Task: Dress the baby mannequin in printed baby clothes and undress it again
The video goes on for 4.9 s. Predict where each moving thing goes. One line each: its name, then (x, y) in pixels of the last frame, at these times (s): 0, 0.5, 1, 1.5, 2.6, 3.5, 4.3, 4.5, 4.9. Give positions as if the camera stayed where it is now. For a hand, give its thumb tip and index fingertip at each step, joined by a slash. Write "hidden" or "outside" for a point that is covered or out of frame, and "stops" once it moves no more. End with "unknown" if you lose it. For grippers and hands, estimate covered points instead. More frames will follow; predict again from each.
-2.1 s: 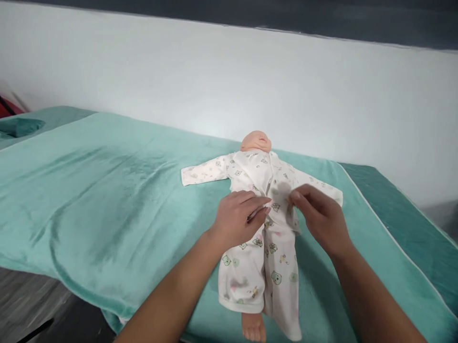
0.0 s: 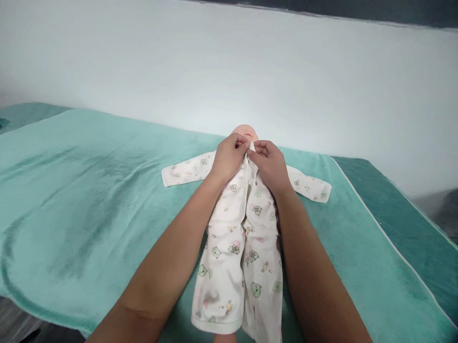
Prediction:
left hand: (246, 144)/(248, 146) (244, 149)/(246, 141) (240, 151)/(244, 151) (246, 164)/(246, 165) (250, 168)/(246, 160) (245, 189)/(241, 188) (247, 182)/(242, 185) (250, 184)/(245, 185) (252, 187)/(246, 184)
right hand: (249, 151)/(252, 145) (241, 157)/(248, 147) (244, 170)/(252, 165) (254, 160)/(254, 163) (243, 174)/(247, 166) (251, 187)/(258, 196) (256, 183)/(261, 193) (252, 187)/(257, 191) (249, 191)/(250, 186)

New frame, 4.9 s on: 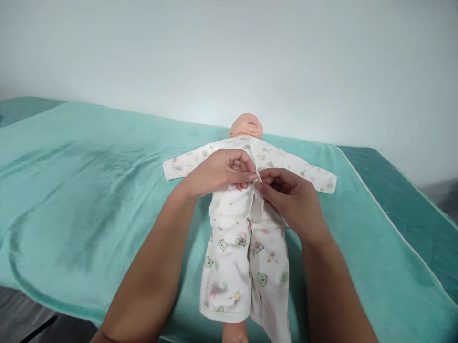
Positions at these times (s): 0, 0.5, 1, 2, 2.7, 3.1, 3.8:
white bear-print baby shirt: (253, 175) (253, 165) (254, 173) (251, 173) (250, 174) (250, 181) (250, 181)
white bear-print baby pants: (247, 265) (247, 265) (247, 265) (247, 265) (247, 265) (247, 265) (258, 303)
left hand: (259, 178)/(253, 175) (261, 179)/(251, 172) (252, 182)/(250, 168) (221, 145)/(226, 142) (168, 169)/(172, 157) (180, 212)/(191, 201) outside
right hand: (256, 182)/(256, 178) (249, 188)/(250, 181) (245, 192)/(251, 168) (279, 165)/(276, 153) (333, 181)/(334, 177) (302, 230)/(303, 223) outside

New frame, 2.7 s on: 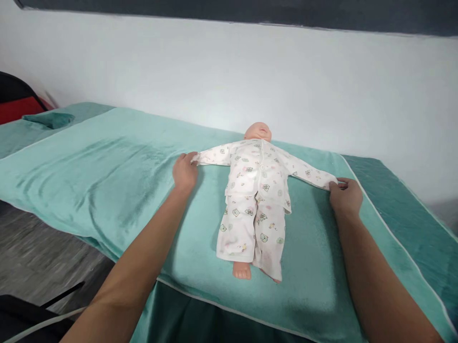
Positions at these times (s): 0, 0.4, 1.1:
white bear-print baby pants: (253, 229) (253, 229) (260, 237)
left hand: (194, 161)/(197, 153) (204, 190)/(212, 184) (222, 265)/(222, 268)
right hand: (331, 182)/(333, 179) (298, 211)/(300, 208) (310, 290)/(313, 294)

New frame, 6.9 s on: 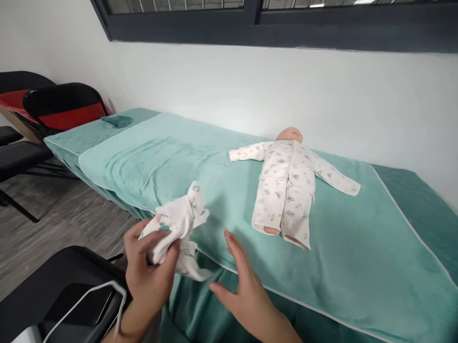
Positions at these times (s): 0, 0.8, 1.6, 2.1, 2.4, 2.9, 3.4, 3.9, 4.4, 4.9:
crumpled white garment with teal prints: (177, 232) (401, 208) (401, 245) stops
left hand: (176, 239)/(164, 233) (244, 300)/(249, 296) unknown
right hand: (216, 281)/(224, 236) (383, 229)/(408, 207) unknown

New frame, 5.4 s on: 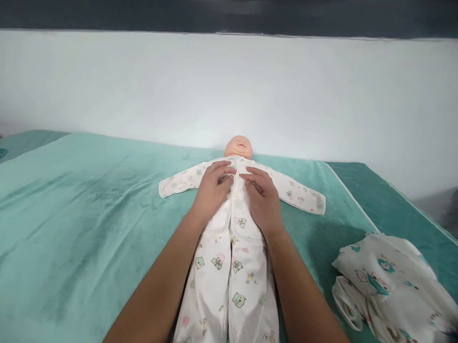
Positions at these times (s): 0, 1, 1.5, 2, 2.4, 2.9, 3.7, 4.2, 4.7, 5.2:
left hand: (230, 177)/(239, 175) (228, 178)/(239, 175) (222, 177)/(234, 171) (227, 176)/(242, 175) (224, 178)/(242, 182) (231, 194)/(234, 199) (234, 195)/(231, 199) (231, 194)/(231, 198) (235, 193)/(243, 191) (224, 187)/(230, 182)
right hand: (249, 181)/(239, 177) (248, 182)/(239, 178) (247, 184)/(247, 177) (247, 182)/(241, 180) (255, 187)/(250, 190) (240, 192)/(238, 193) (234, 200)/(237, 199) (234, 197)/(233, 201) (234, 195)/(242, 185) (248, 184)/(251, 184)

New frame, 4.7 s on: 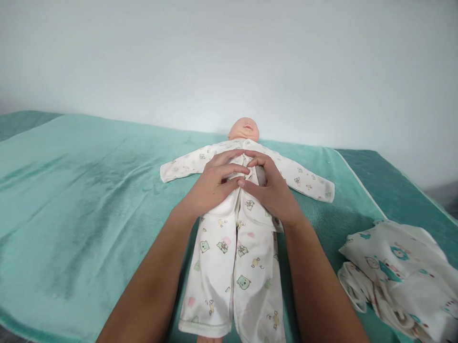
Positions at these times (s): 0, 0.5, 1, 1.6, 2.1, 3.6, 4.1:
white bear-print baby shirt: (242, 181) (244, 174) (282, 171) (282, 175) (283, 171) (212, 184) (206, 183)
baby mannequin: (243, 164) (243, 164) (243, 164) (243, 164) (242, 167) (251, 166) (250, 166)
left hand: (242, 177)/(250, 176) (230, 172)/(236, 167) (184, 156)/(185, 147) (200, 153)/(207, 149) (208, 160)/(208, 148) (203, 162)/(196, 159) (190, 159)/(187, 158)
right hand: (241, 179)/(250, 169) (255, 168)/(259, 169) unknown

